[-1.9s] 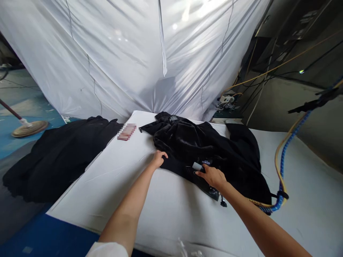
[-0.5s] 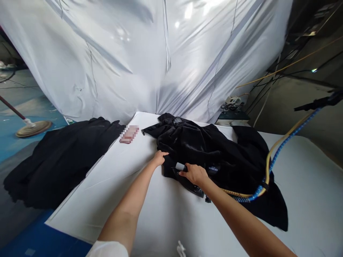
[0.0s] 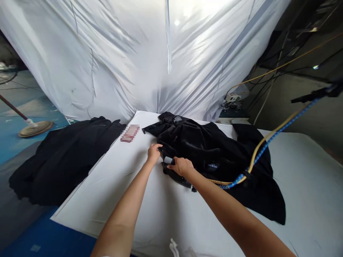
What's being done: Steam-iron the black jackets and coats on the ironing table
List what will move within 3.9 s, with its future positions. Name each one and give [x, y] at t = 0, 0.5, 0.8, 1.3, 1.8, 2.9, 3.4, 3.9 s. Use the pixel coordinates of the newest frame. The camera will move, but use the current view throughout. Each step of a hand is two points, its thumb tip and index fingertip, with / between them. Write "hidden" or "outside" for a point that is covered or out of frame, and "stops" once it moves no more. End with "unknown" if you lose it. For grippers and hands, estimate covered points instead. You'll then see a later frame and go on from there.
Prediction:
black steam iron with grey-tipped handle: [177, 173] [210, 197] [238, 207] [242, 206] [261, 213] [256, 208] [244, 204] [294, 226]
left hand: [156, 150]/[162, 145] [177, 160]/[185, 162] [189, 174]/[192, 167] [188, 178]/[187, 164] [188, 178]/[194, 173] [221, 170]/[218, 171] [223, 168]/[220, 168] [224, 168]/[221, 166]
right hand: [167, 166]/[174, 164] [199, 189]/[204, 184] [226, 197]/[228, 189] [229, 191]/[234, 188] [248, 201]/[249, 194] [244, 201]/[244, 193] [232, 199]/[234, 193] [277, 209]/[279, 206]

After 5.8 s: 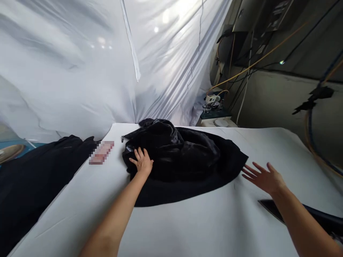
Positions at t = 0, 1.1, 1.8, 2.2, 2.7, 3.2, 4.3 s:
black steam iron with grey-tipped handle: [305, 221] [305, 221] [305, 221] [305, 221] [305, 221] [307, 223] [247, 210]
black jacket with shiny fleece lining: [180, 163] [184, 171] [186, 175] [190, 176] stops
left hand: [153, 160]/[147, 151] [179, 187]/[168, 173] [180, 191]/[172, 177] [207, 212]/[210, 198] [228, 213]/[223, 196] [241, 220]/[226, 193] [172, 199]/[165, 186]
right hand: [259, 160]/[249, 158] [220, 150]/[226, 147] [261, 207]/[249, 193] [229, 201]/[232, 187] [232, 201]/[237, 187] [291, 210]/[297, 211] [233, 206]/[239, 200]

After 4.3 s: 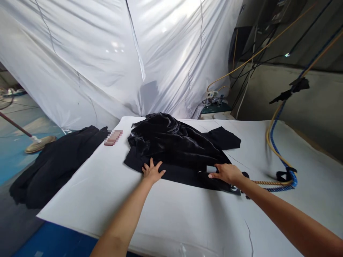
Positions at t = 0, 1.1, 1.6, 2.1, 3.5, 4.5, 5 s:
black steam iron with grey-tipped handle: [222, 180] [173, 172] [156, 167] [152, 165] [141, 165] [136, 163] [137, 158]
black jacket with shiny fleece lining: [180, 152] [176, 150] [163, 147] [162, 145] [155, 143] [158, 144] [158, 145]
left hand: [164, 171]/[160, 162] [130, 158]/[129, 153] [130, 158]/[128, 156] [137, 141]/[138, 139] [128, 148]/[129, 144] [128, 153]/[131, 147] [131, 145]/[131, 142]
right hand: [208, 173]/[216, 172] [163, 166]/[170, 162] [146, 159]/[156, 157] [143, 159]/[152, 158] [133, 157]/[142, 155] [129, 152]/[138, 153] [131, 145]/[139, 148]

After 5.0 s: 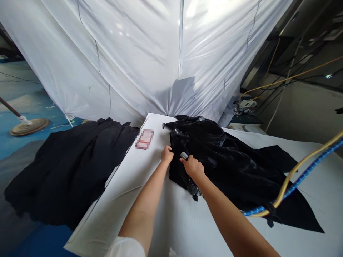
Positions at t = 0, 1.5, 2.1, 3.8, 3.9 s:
black steam iron with grey-tipped handle: [191, 176] [192, 174] [198, 179] [270, 218] [278, 222]
left hand: [172, 154]/[171, 150] [167, 160]/[167, 159] [170, 175]/[171, 180] unknown
right hand: [182, 158]/[189, 161] [182, 157]/[188, 159] [184, 162]/[190, 162] [249, 195]/[253, 193] [260, 199]/[264, 197]

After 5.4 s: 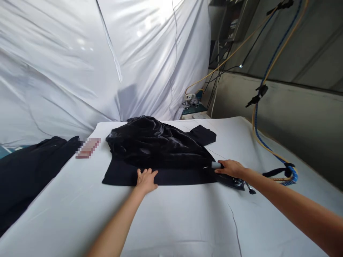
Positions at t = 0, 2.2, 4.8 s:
black steam iron with grey-tipped handle: [228, 175] [222, 161] [222, 161]
black jacket with shiny fleece lining: [160, 153] [159, 136] [148, 167]
left hand: [157, 185]/[158, 172] [150, 160]/[147, 145] [111, 159]/[114, 156]
right hand: [215, 170]/[217, 166] [183, 148]/[182, 143] [174, 152]/[175, 145]

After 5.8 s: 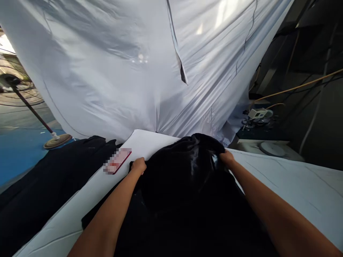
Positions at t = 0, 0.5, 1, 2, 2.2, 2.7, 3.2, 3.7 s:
black jacket with shiny fleece lining: [185, 200] outside outside [207, 253] [209, 255] [192, 239] outside outside
left hand: [142, 166]/[143, 160] [135, 217]/[141, 214] [161, 204]/[162, 181] [134, 243]/[144, 213] [126, 201]/[129, 194] [137, 204]/[139, 191] outside [129, 208]/[131, 190]
right hand: [220, 154]/[219, 151] outside [263, 219]/[253, 195] outside/[267, 247] [280, 225]/[264, 205] outside unknown

